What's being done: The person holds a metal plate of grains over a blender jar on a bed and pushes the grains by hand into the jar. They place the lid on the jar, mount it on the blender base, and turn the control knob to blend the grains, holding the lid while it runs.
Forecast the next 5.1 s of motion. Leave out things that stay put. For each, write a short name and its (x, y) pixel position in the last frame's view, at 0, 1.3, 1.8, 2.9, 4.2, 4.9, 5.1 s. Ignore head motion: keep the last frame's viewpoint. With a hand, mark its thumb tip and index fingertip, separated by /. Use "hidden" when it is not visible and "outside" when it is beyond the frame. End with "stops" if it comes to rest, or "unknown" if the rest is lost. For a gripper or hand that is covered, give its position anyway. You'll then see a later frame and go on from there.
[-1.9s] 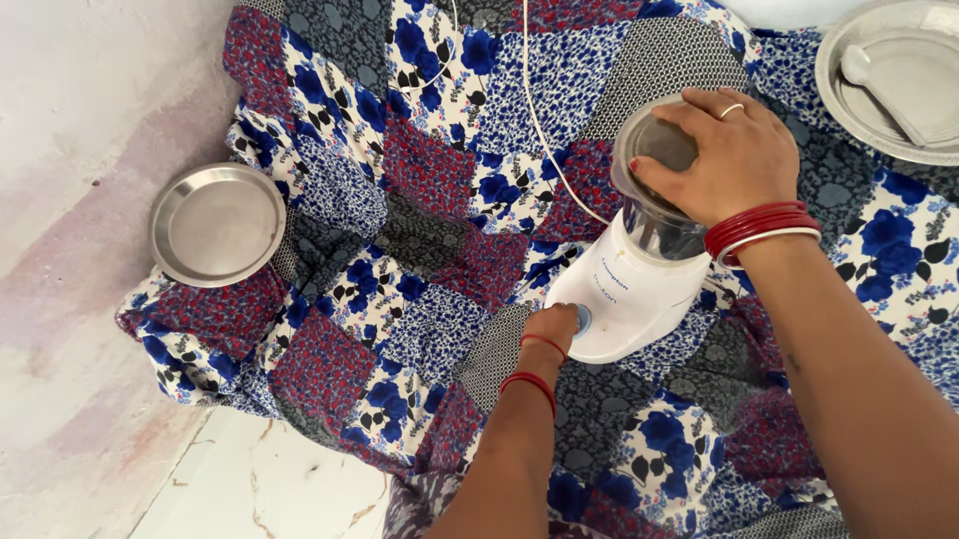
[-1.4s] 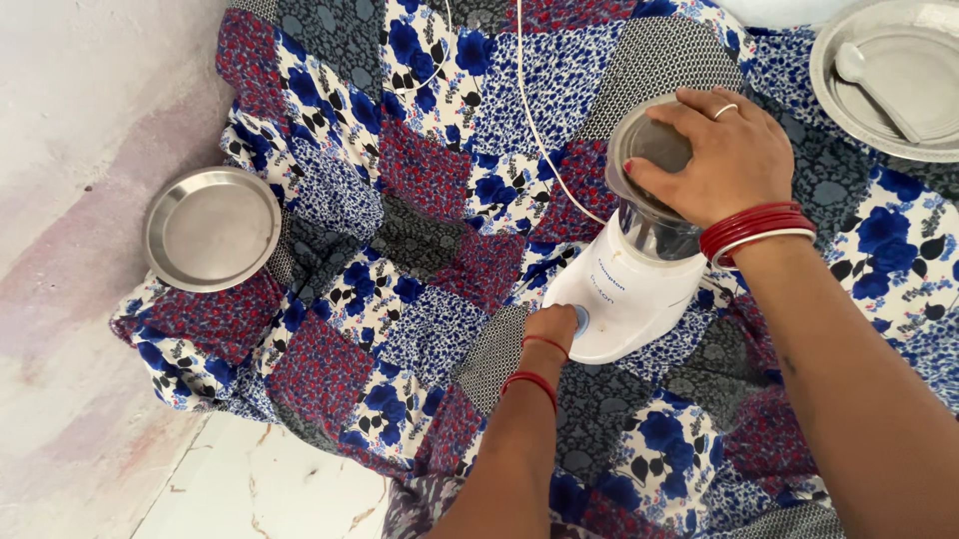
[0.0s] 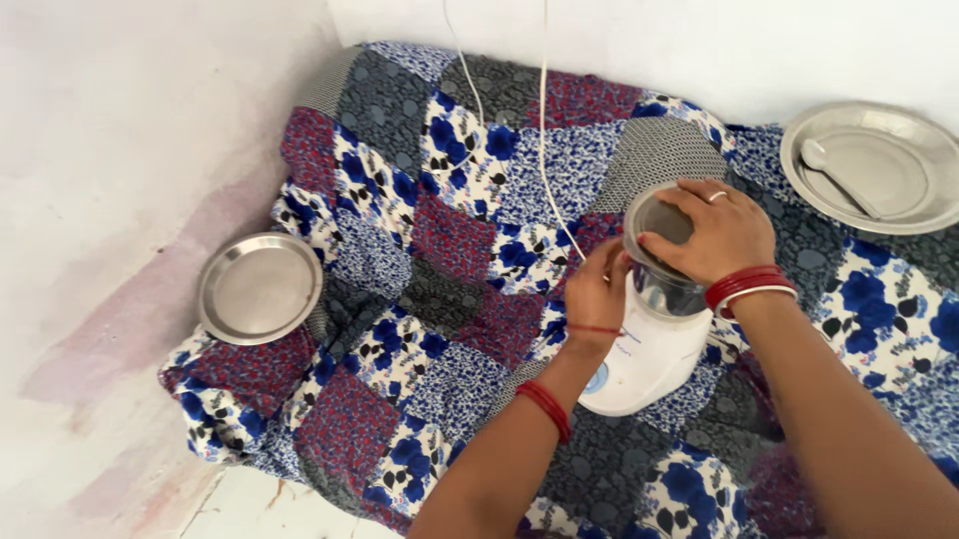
clear round blender lid: (683, 232) (694, 232) (719, 204) (799, 199) (786, 193) (703, 230) (704, 239)
left hand: (624, 259)/(621, 244) (643, 233)/(641, 229) (659, 193)/(664, 187) (685, 248)/(696, 248) (687, 242)/(701, 243) (639, 200)/(652, 195) (649, 210)/(651, 198)
right hand: (647, 238)/(665, 199) (658, 291)/(680, 207) (741, 240)/(728, 175) (818, 228)/(849, 163) (813, 226)/(833, 162) (693, 278)/(680, 229) (672, 298)/(671, 236)

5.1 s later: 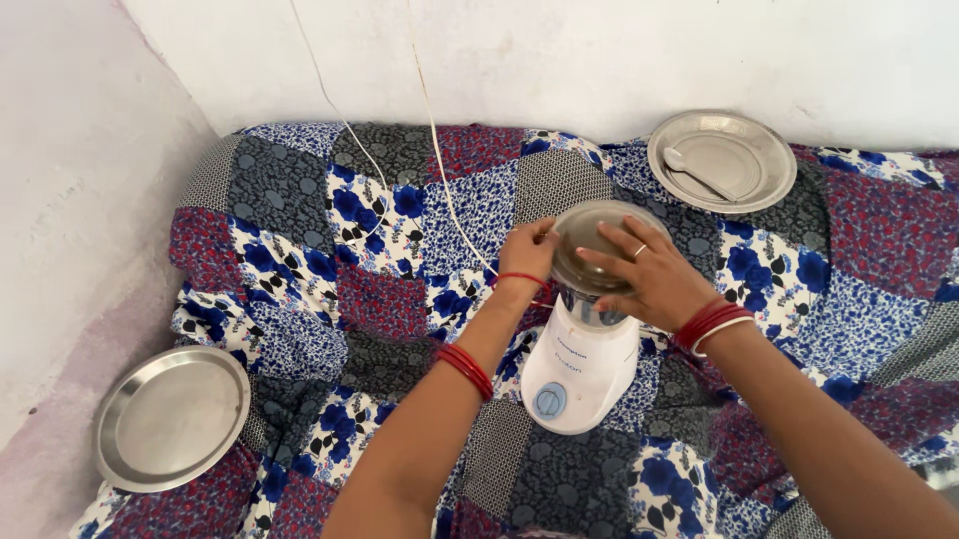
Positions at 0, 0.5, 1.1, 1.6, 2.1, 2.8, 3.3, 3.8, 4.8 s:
clear round blender lid: (607, 247) (600, 249) (605, 249) (608, 239) (603, 242) (600, 235) (598, 235) stops
left hand: (555, 232)/(553, 221) (552, 246)/(554, 225) (556, 259)/(567, 226) (554, 255)/(560, 227) (533, 329)/(531, 321) (532, 394)/(534, 390) (532, 364)/(528, 345) (533, 261)/(522, 237) (620, 301)/(546, 279)
right hand: (598, 306)/(581, 253) (573, 239)/(576, 206) (565, 250)/(570, 216) (566, 250)/(565, 220) (560, 251)/(560, 223) (556, 244)/(555, 216) stops

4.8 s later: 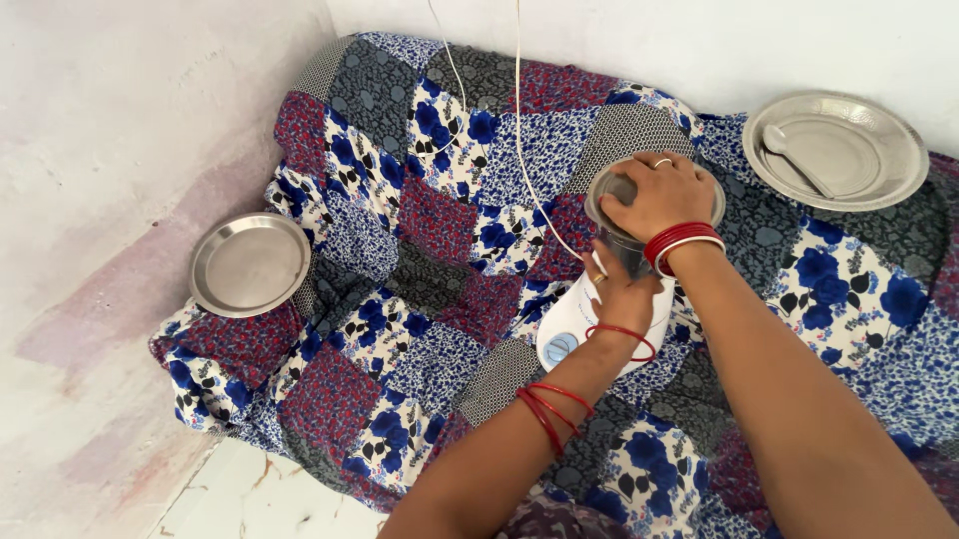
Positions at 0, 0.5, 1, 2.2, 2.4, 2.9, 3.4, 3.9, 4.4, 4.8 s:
left hand: (660, 282)/(595, 242) (609, 268)/(552, 198) (606, 271)/(594, 203) (603, 267)/(609, 209) stops

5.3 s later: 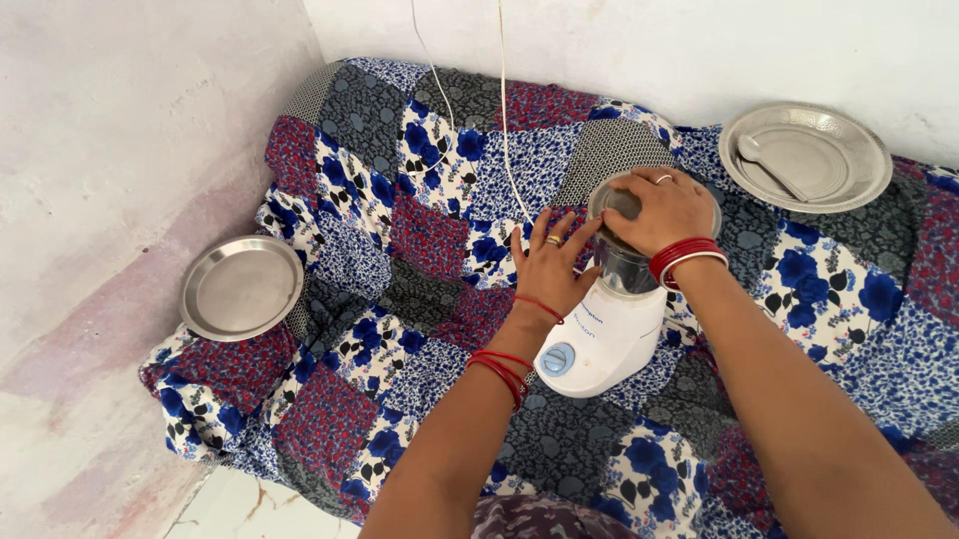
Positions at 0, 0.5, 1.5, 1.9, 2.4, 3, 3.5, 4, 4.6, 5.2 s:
left hand: (596, 275)/(598, 220) (610, 265)/(564, 214) (677, 282)/(602, 245) (687, 276)/(598, 247) (689, 278)/(599, 246) (686, 282)/(599, 245) (681, 290)/(599, 243) stops
right hand: (610, 213)/(616, 188) (609, 215)/(618, 190) (611, 212)/(618, 188) (609, 213)/(615, 189) (609, 213)/(616, 188) (605, 220)/(649, 155) (611, 233)/(667, 141) stops

